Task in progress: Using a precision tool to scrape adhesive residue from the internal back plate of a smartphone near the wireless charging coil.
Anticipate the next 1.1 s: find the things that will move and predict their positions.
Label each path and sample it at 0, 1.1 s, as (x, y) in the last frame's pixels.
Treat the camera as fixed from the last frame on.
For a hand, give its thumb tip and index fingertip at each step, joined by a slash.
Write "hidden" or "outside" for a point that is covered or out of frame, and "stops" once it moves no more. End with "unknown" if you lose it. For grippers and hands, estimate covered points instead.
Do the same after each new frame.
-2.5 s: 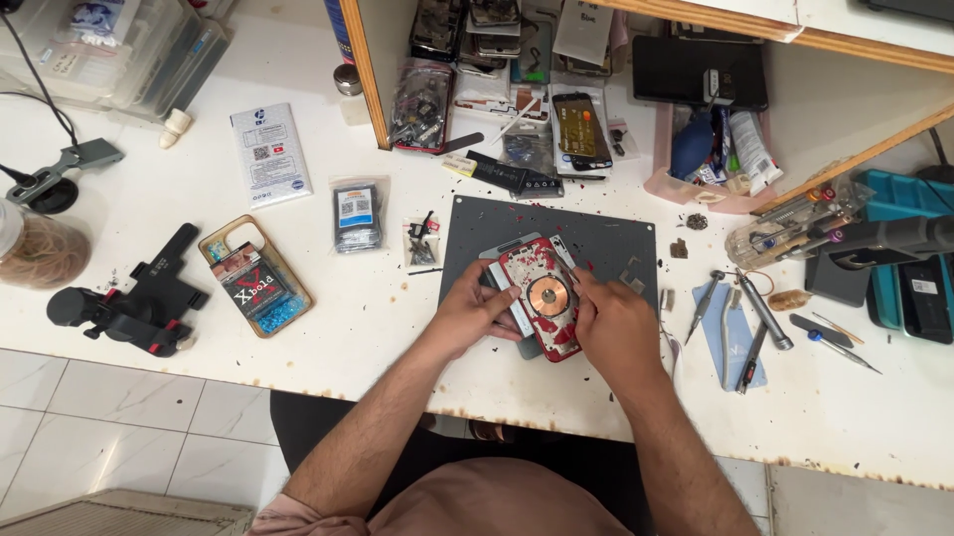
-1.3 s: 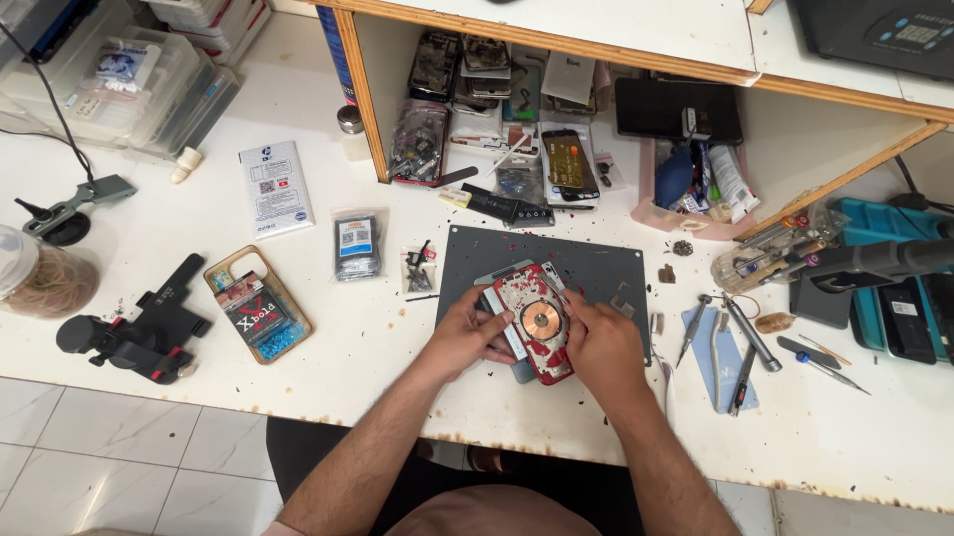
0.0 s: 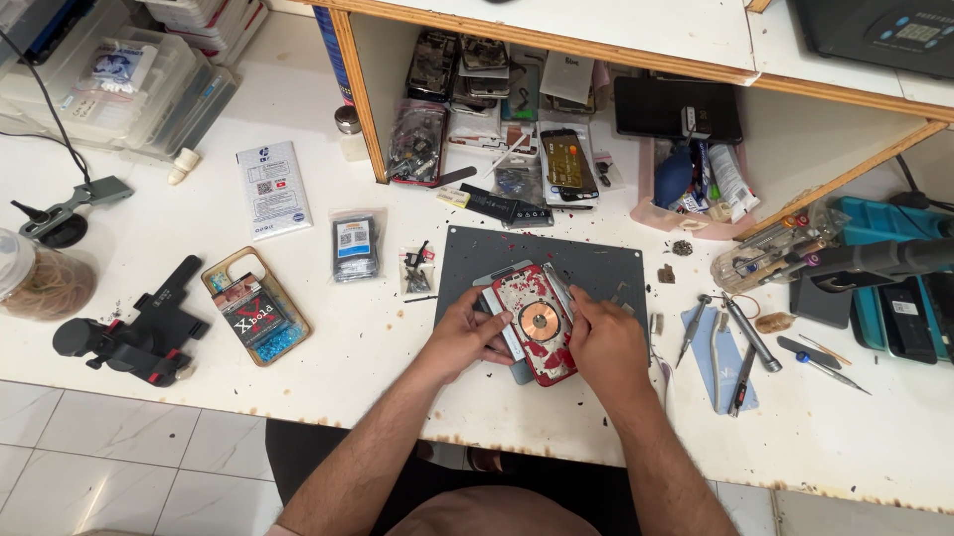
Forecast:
slim metal scraping knife: (560, 289) (545, 267)
right hand: (575, 305)/(574, 289) (550, 282)/(548, 268)

